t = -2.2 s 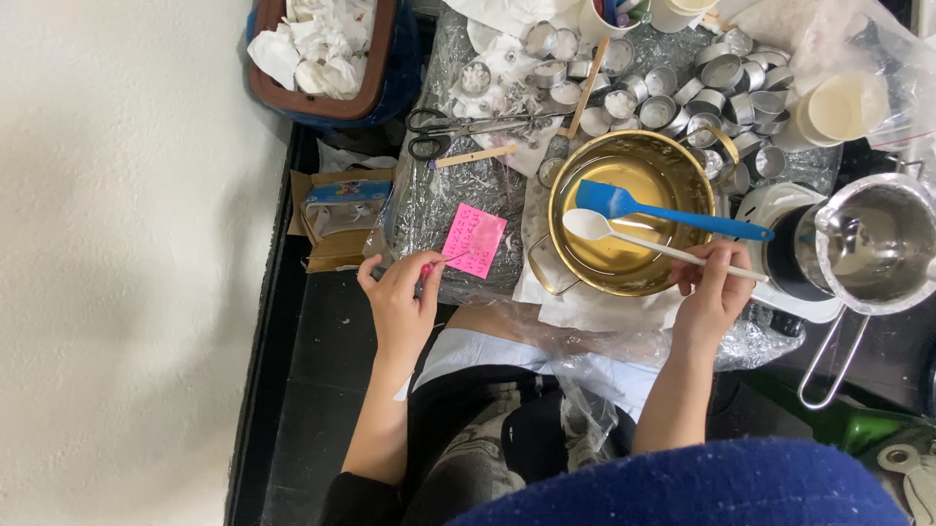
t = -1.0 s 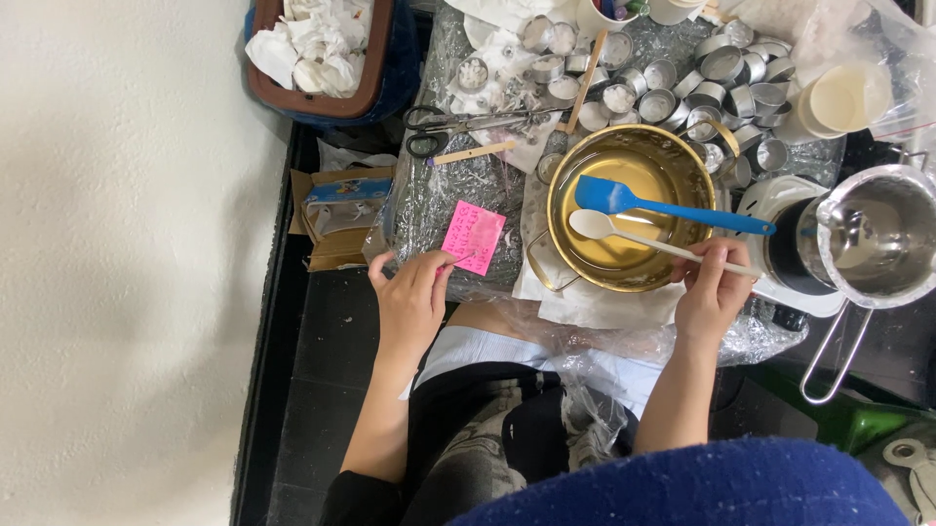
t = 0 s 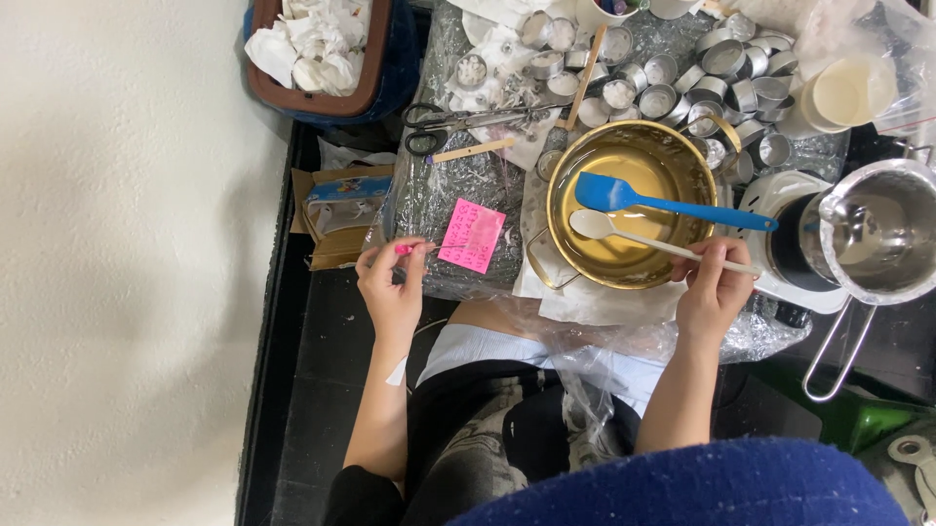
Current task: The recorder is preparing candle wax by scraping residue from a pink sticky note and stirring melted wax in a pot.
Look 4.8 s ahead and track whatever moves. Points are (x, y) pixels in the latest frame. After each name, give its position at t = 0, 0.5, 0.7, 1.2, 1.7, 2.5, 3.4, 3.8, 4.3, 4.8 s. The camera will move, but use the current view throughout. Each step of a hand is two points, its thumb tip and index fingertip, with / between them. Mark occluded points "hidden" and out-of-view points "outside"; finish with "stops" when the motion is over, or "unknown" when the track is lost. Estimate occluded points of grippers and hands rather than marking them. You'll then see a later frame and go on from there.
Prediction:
pink-handled metal pick: (414, 248) (430, 254) (432, 254) (429, 256) (431, 259) (428, 257) (439, 260) (444, 264) (438, 267) (447, 266)
left hand: (422, 246)/(421, 245) (436, 253)/(434, 249) (440, 253)/(438, 249) (438, 254)/(436, 250) (441, 256)/(439, 252) (437, 254)/(435, 250) (448, 260)/(445, 251) (450, 260)/(450, 257) (445, 263)/(443, 257) (454, 263)/(453, 259)

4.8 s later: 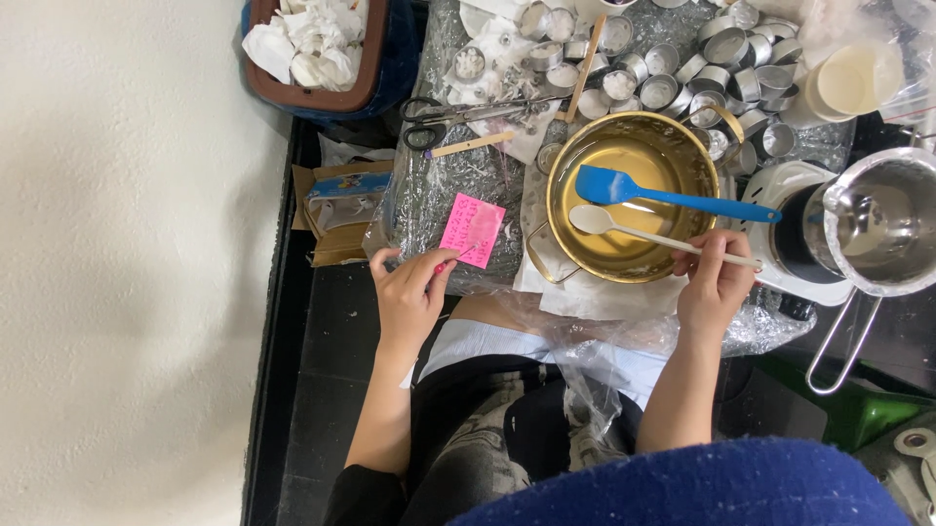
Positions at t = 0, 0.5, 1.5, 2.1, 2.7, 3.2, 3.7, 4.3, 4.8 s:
white plastic spoon: (660, 240) (660, 240) (657, 243) (621, 243) (569, 233) (563, 237) (562, 232) (578, 224) (577, 227)
right hand: (720, 237)/(701, 244) (718, 235)/(699, 243) (716, 238)/(698, 248) (686, 231)/(669, 240) (611, 215)/(598, 227) (594, 222)/(586, 230) (590, 216)/(583, 225) (620, 210)/(604, 223) (617, 211)/(602, 225)

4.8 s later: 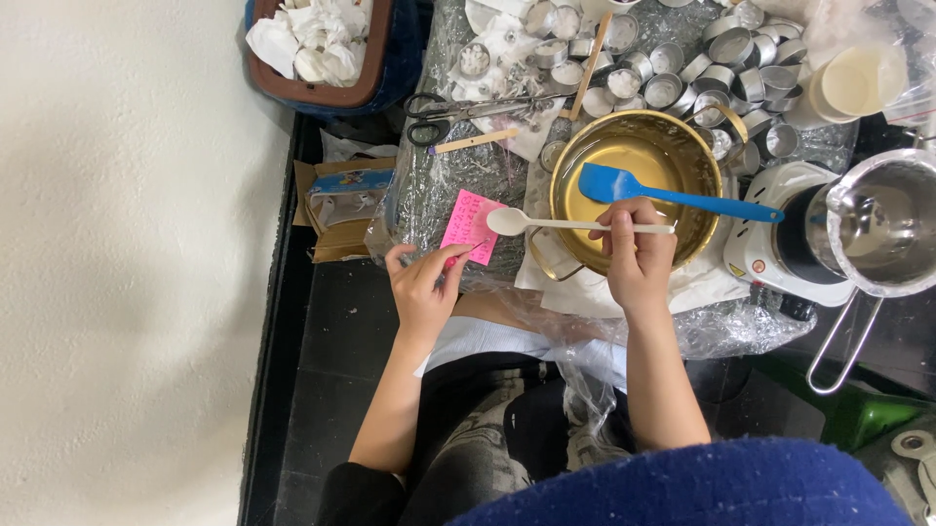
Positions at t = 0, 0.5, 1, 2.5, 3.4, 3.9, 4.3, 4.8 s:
white plastic spoon: (579, 225) (580, 225) (584, 226) (682, 242) stops
left hand: (466, 253)/(464, 247) (460, 255)/(457, 248) (460, 256)/(458, 250) (459, 256)/(458, 249) (465, 251)/(465, 246) (446, 253)/(450, 247) (464, 253)/(466, 245) (466, 243)/(467, 239)
right hand: (620, 209)/(605, 223) (620, 211)/(606, 224) (626, 211)/(612, 224) (749, 239)/(726, 249) (744, 239)/(721, 248) stops

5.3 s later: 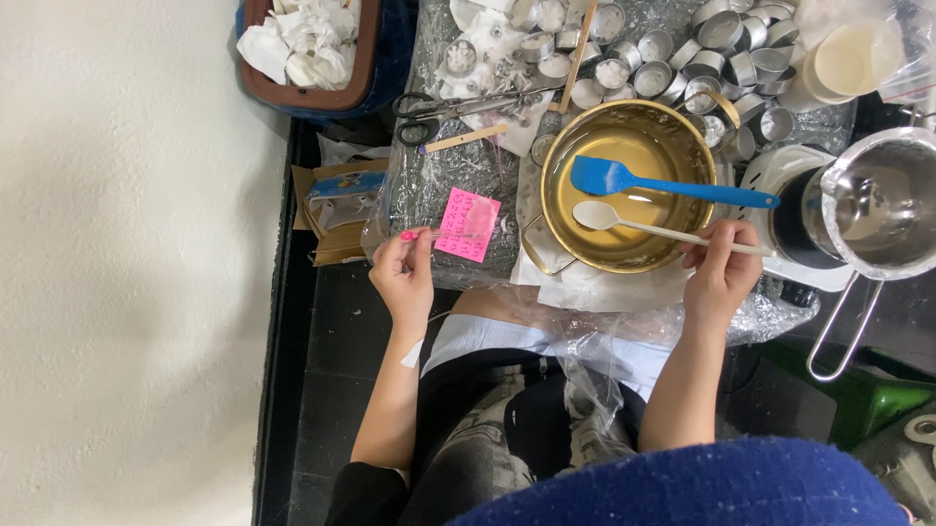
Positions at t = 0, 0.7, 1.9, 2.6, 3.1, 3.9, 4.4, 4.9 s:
white plastic spoon: (667, 232) (661, 235) (560, 228) (538, 229) (568, 227) (579, 231) stops
pink-handled metal pick: (426, 235) (414, 246) (403, 250) (404, 252) (415, 244) (425, 237) (425, 231) (411, 236)
left hand: (427, 233)/(426, 231) (418, 243)/(418, 242) (407, 247)/(407, 242) (412, 248)/(410, 246) (422, 242)/(419, 237) (431, 235)/(431, 232) (434, 229)/(429, 233) (421, 234)/(417, 236)
right hand: (728, 225)/(709, 236) (729, 227)/(709, 237) (607, 212)/(595, 221) (561, 223)/(559, 226) (607, 220)/(596, 225) (625, 229)/(615, 231) stops

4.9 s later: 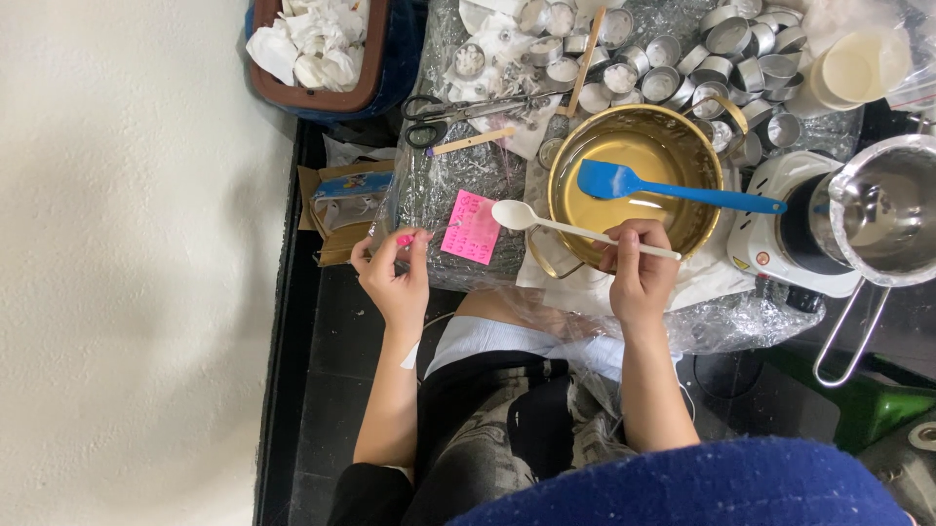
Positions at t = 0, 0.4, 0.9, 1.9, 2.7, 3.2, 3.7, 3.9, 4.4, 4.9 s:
pink-handled metal pick: (415, 237) (430, 234) (433, 229) (432, 225) (430, 222) (438, 226) (438, 221) (435, 220) (438, 220) (429, 220)
left hand: (425, 234)/(421, 236) (436, 233)/(434, 235) (437, 225)/(436, 226) (435, 222)/(436, 224) (434, 221)/(433, 222) (443, 222)/(443, 222) (441, 219)/(441, 217) stops

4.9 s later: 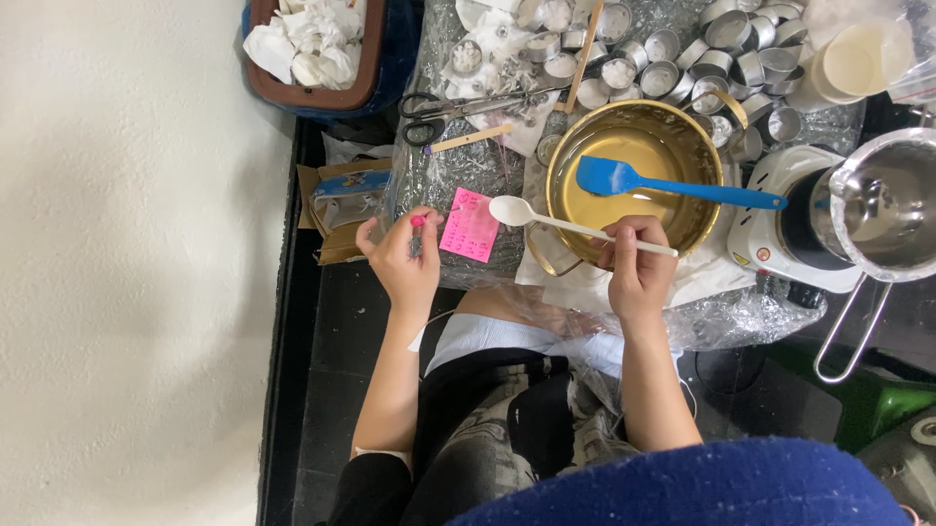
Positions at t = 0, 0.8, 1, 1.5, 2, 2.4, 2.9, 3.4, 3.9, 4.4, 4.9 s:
white plastic spoon: (581, 228) (586, 229) (586, 230) (641, 229) (663, 229) (662, 214) (572, 208) (554, 210) (560, 214) stops
right hand: (625, 229)/(615, 233) (632, 230)/(622, 232) (631, 231)/(621, 232) (687, 231)/(672, 237) (722, 219)/(702, 230) (739, 205)/(711, 218) (617, 192)/(603, 202) (584, 195)/(576, 206) (592, 200)/(583, 210) stops

